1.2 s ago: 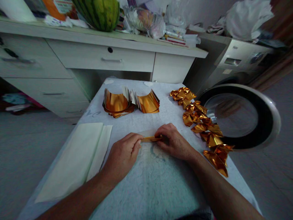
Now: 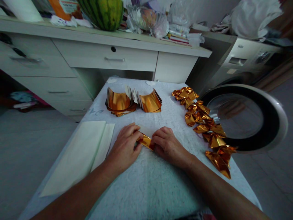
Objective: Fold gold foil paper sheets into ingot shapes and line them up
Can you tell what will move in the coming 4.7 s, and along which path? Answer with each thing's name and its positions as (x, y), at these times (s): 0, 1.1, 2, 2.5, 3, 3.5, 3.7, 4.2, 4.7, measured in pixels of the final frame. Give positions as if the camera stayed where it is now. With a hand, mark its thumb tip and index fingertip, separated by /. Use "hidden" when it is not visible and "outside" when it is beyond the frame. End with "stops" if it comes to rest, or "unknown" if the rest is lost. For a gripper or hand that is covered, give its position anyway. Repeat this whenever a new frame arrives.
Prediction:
left hand: (139, 142)/(143, 141) (145, 146)/(147, 150) (145, 144)/(146, 147) (145, 143)/(146, 146) (144, 143)/(145, 145) (144, 143)/(145, 144) (143, 142)/(145, 144) (143, 143)/(151, 142) (143, 144)/(151, 142)
right hand: (156, 145)/(152, 148) (154, 149)/(152, 148) (153, 144)/(154, 145) (153, 144)/(155, 146) (153, 143)/(155, 146) (153, 142)/(154, 146) (153, 142)/(154, 145) (153, 142)/(154, 142) (151, 143)/(152, 133)

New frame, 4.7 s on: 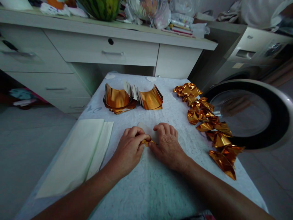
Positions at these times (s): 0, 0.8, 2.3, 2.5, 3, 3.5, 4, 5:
gold foil paper sheet with white backing: (147, 139) (147, 140) (145, 135) (145, 135) (145, 133) (150, 130) (153, 135) (152, 141)
left hand: (143, 143)/(152, 141) (140, 143)/(152, 141) (135, 132)/(137, 124) (136, 132)/(134, 120) (137, 132)/(136, 119) (144, 137)/(143, 125) (144, 147)/(153, 128) (149, 154)/(152, 154)
right hand: (151, 142)/(153, 131) (158, 142)/(154, 126) (152, 145)/(157, 127) (152, 146)/(157, 126) (157, 141)/(160, 123) (161, 128)/(160, 130) (162, 128)/(163, 125) (158, 137)/(152, 138)

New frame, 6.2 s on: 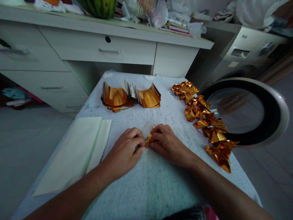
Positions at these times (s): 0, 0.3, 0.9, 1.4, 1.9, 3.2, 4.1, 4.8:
left hand: (143, 147)/(143, 151) (144, 145)/(142, 149) (142, 143)/(141, 149) (141, 145)/(141, 149) (141, 146)/(149, 142) stops
right hand: (151, 144)/(150, 145) (151, 142)/(152, 144) (151, 142)/(153, 144) (152, 141)/(153, 144) (152, 141)/(152, 143) (155, 142)/(150, 137) (159, 142)/(153, 135) (158, 133)/(153, 132)

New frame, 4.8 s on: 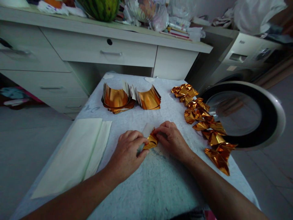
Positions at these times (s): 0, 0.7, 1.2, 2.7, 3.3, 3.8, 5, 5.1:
gold foil paper sheet with white backing: (148, 138) (148, 138) (149, 138) (146, 128) (143, 130) (145, 134) (143, 137) (142, 137)
left hand: (146, 149)/(148, 145) (144, 144)/(143, 132) (144, 145)/(145, 130) (139, 130)/(139, 127) (140, 133)/(136, 122) (139, 134)/(143, 125) (138, 141)/(146, 134) (138, 141)/(145, 132)
right hand: (158, 135)/(153, 134) (156, 134)/(154, 129) (157, 134)/(155, 129) (154, 132)/(158, 126) (162, 139)/(156, 123) (160, 144)/(153, 143) (146, 145)/(146, 145) (145, 145)/(147, 144)

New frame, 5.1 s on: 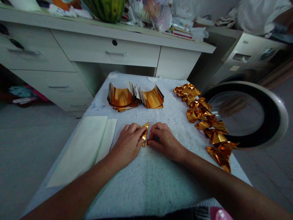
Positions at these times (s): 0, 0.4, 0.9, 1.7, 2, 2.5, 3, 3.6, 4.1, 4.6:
left hand: (142, 138)/(149, 130) (142, 139)/(150, 134) (141, 142)/(144, 144) (143, 144)/(145, 143) (144, 144)/(144, 143) (144, 144)/(146, 142) (144, 144)/(146, 142) (143, 145)/(146, 144) (141, 138)/(138, 129) (141, 139)/(143, 134)
right hand: (149, 142)/(150, 141) (148, 140)/(149, 141) (147, 140)/(150, 141) (150, 139)/(150, 141) (149, 139)/(150, 140) (150, 139)/(150, 138) (150, 139)/(151, 130) (155, 132)/(148, 120) (150, 128)/(146, 127) (152, 129)/(150, 127)

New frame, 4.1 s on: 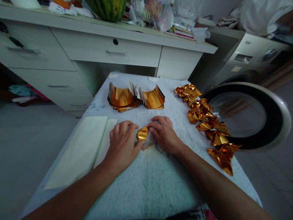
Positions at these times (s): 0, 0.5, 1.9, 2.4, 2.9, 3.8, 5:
gold foil paper sheet with white backing: (145, 136) (146, 136) (149, 130) (148, 132) (148, 134) (150, 136) (150, 136)
left hand: (141, 139)/(139, 130) (142, 140)/(143, 135) (140, 127)/(140, 125) (137, 131)/(139, 128) (138, 133)/(142, 133) (141, 137)/(152, 134) (148, 150)/(152, 142)
right hand: (151, 129)/(146, 127) (152, 130)/(151, 128) (156, 130)/(158, 131) (156, 135)/(156, 134) (156, 136)/(154, 137) (160, 138)/(153, 138) (163, 148)/(155, 143)

